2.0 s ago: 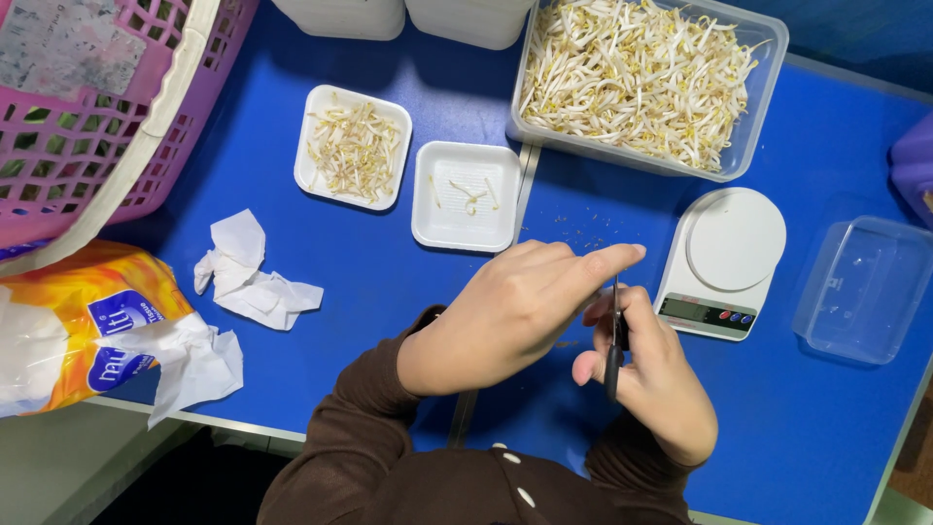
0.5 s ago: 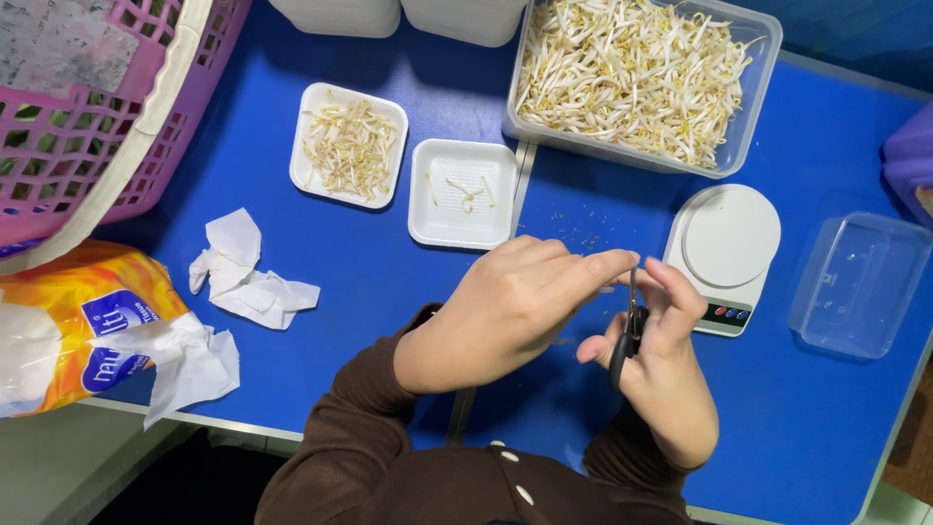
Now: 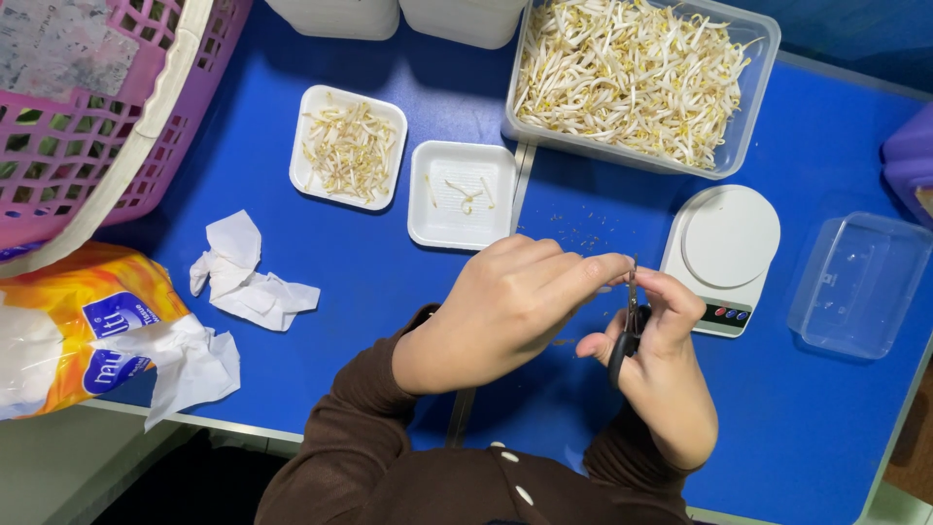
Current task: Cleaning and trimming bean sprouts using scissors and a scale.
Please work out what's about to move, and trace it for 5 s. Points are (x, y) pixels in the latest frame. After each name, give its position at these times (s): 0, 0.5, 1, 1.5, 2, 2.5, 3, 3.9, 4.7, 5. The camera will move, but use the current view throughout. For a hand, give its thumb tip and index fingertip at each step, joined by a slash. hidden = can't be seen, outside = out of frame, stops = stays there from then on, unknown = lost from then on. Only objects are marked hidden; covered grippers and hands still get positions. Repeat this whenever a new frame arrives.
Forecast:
black-handled scissors: (630, 327) (633, 323) (642, 330) (645, 327) (642, 316) (688, 133) (688, 123) (636, 356) (613, 342) (613, 342)
left hand: (595, 296)/(620, 265) (592, 302)/(621, 273) (460, 252)/(505, 217) (459, 244)/(511, 190) (509, 250)/(524, 211) (529, 271)/(528, 230) (542, 283)/(529, 246) (576, 302)/(584, 301) (588, 296)/(574, 306) (584, 295)/(572, 310)
right hand: (583, 341)/(642, 288) (585, 341)/(662, 244) (589, 342)/(656, 288) (593, 340)/(664, 275) (588, 326)/(669, 239) (656, 134)/(681, 110) (664, 130)/(676, 101) (587, 337)/(629, 317) (560, 350)/(600, 317) (561, 355)/(602, 321)

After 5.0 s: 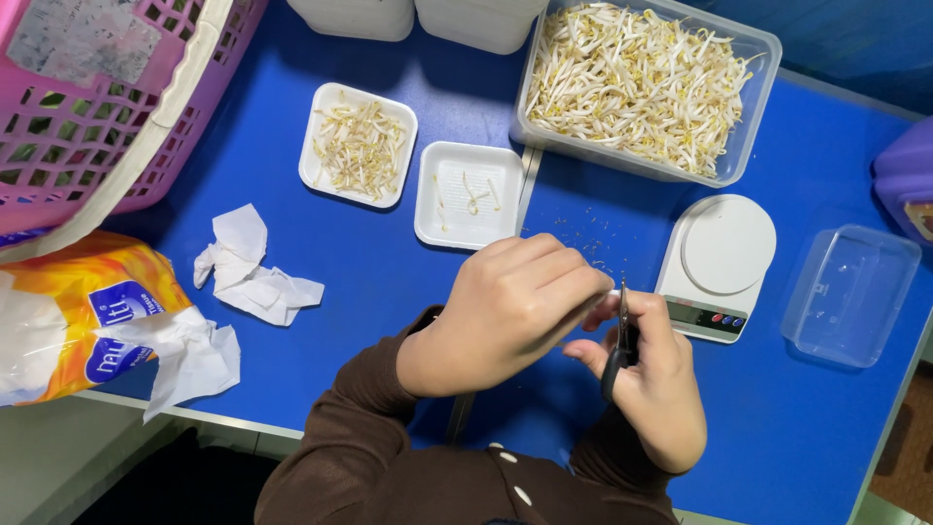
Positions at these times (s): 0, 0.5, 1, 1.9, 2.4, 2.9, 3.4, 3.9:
black-handled scissors: (621, 338) (623, 325) (631, 325) (747, 398) (749, 387) (749, 374) (712, 155) (693, 79)
single bean sprout: (612, 293) (608, 287) (533, 219) hidden hidden hidden hidden hidden
left hand: (600, 287)/(589, 302) (597, 277)/(599, 285) (503, 215)/(510, 226) (533, 258)/(522, 230) (533, 278)/(526, 253) (558, 310)/(545, 283) (568, 318)/(552, 284) (593, 351)/(569, 299)
right hand: (569, 351)/(610, 317) (576, 340)/(641, 281) (580, 331)/(657, 241) (686, 376)/(797, 310) (681, 366)/(787, 301) (691, 349)/(791, 357) (672, 160)/(695, 142) (652, 86)/(694, 73)

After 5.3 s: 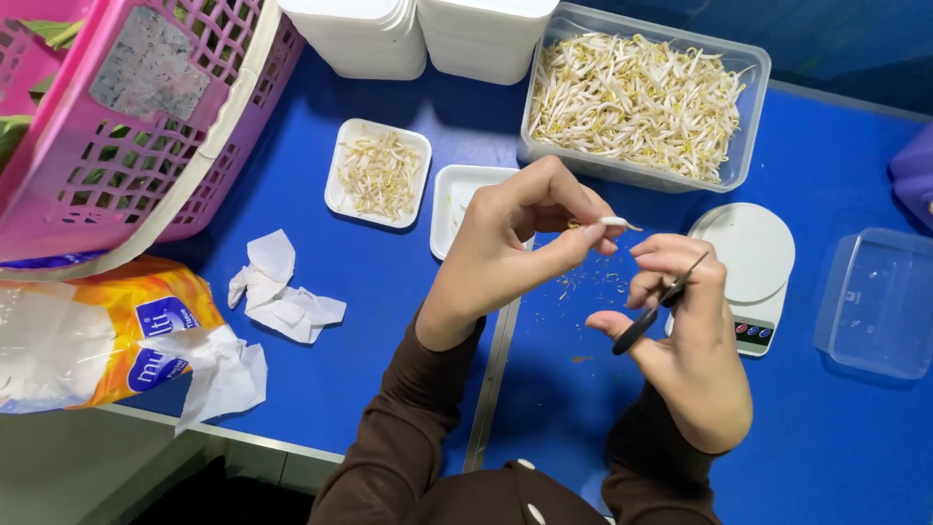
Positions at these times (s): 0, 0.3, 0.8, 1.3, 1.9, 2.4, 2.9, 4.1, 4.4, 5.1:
black-handled scissors: (663, 300) (623, 313) (629, 308) (637, 307) (635, 295) (663, 296) (664, 298) (695, 321) (717, 314) (698, 285)
left hand: (608, 229)/(587, 229) (614, 246)/(586, 250) (615, 246)/(584, 251) (611, 241)/(581, 246) (596, 232)/(569, 237) (512, 210)/(496, 187) (467, 221)/(470, 218) (625, 261)/(609, 248) (656, 230)/(646, 225) (670, 382)/(734, 244)
right hand: (592, 321)/(645, 263) (566, 351)/(600, 295) (588, 340)/(605, 296) (577, 334)/(607, 293) (587, 316)/(665, 211) (609, 315)/(696, 222) (614, 309)/(685, 217) (634, 331)/(726, 244) (654, 330)/(758, 244) (646, 286)/(766, 219)

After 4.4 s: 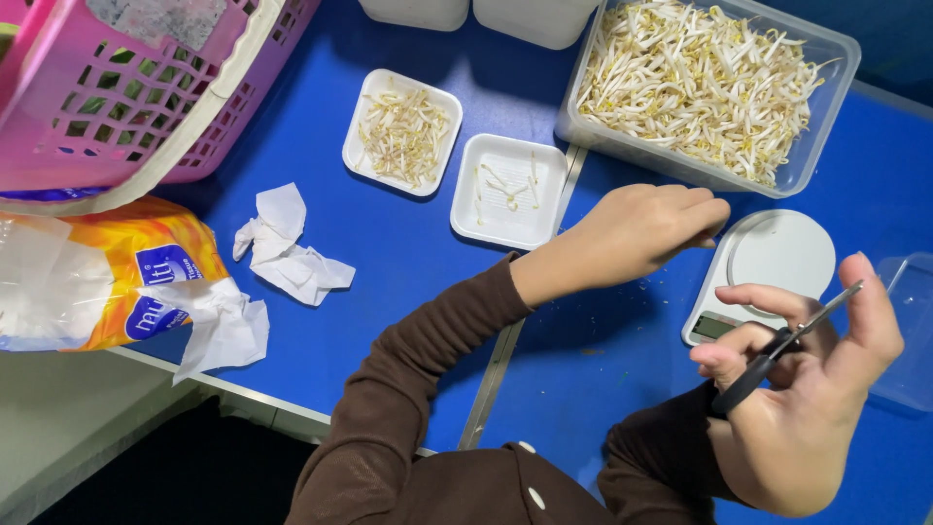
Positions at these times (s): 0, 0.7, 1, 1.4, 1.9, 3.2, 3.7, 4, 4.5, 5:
black-handled scissors: (780, 343) (770, 312) (738, 308) (735, 293) (839, 286) (896, 308) outside outside outside outside
white foam tray with a few sprouts: (507, 191) (507, 191) (507, 191) (507, 191) (507, 191) (549, 216) (767, 285) (809, 267) (800, 265) (795, 264)
left hand: (711, 237)/(701, 230) (717, 410)/(817, 270) (722, 399)/(807, 267) (709, 388)/(782, 226) (431, 212)/(426, 237) (488, 223)/(481, 240) (682, 293)/(666, 299) (745, 282)/(733, 290) (742, 282)/(728, 292) (739, 282)/(723, 291)
right hand: (699, 348)/(847, 274) (702, 301)/(880, 253) (682, 327)/(841, 244) (708, 313)/(809, 247) (781, 303)/outside (847, 319)/outside (904, 344)/outside (910, 356)/outside (904, 347)/outside (888, 340)/outside

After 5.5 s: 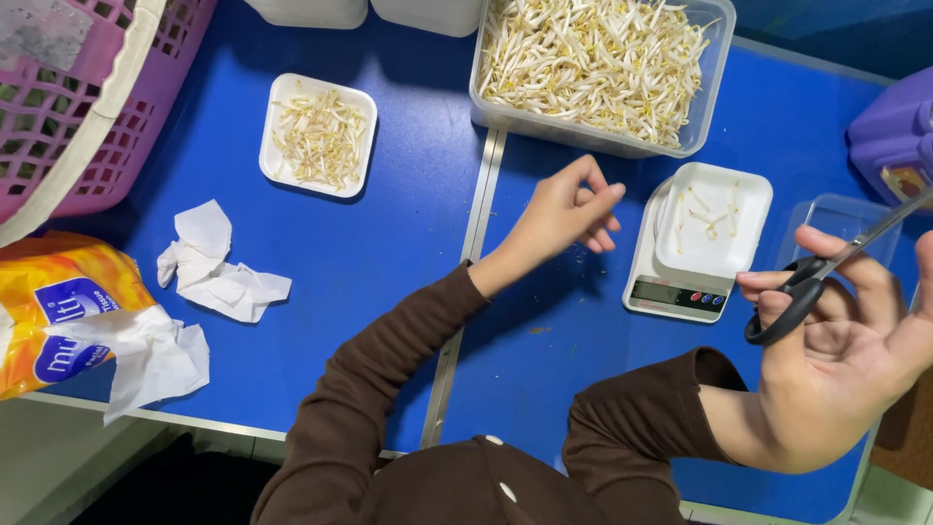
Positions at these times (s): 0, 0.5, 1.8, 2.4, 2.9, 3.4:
black-handled scissors: (821, 273) (797, 267) (552, 236) (526, 263) stops
left hand: (622, 191)/(600, 200) (558, 41)/(528, 40) (528, 181)/(528, 166) (511, 201)/(507, 193) (520, 217)/(514, 206) (518, 224)/(511, 220)
right hand: (780, 277)/(929, 241) (764, 270)/(847, 265) (526, 245)/(596, 197) (515, 280)/(534, 243) (503, 278)/(523, 244) (508, 277)/(532, 237)

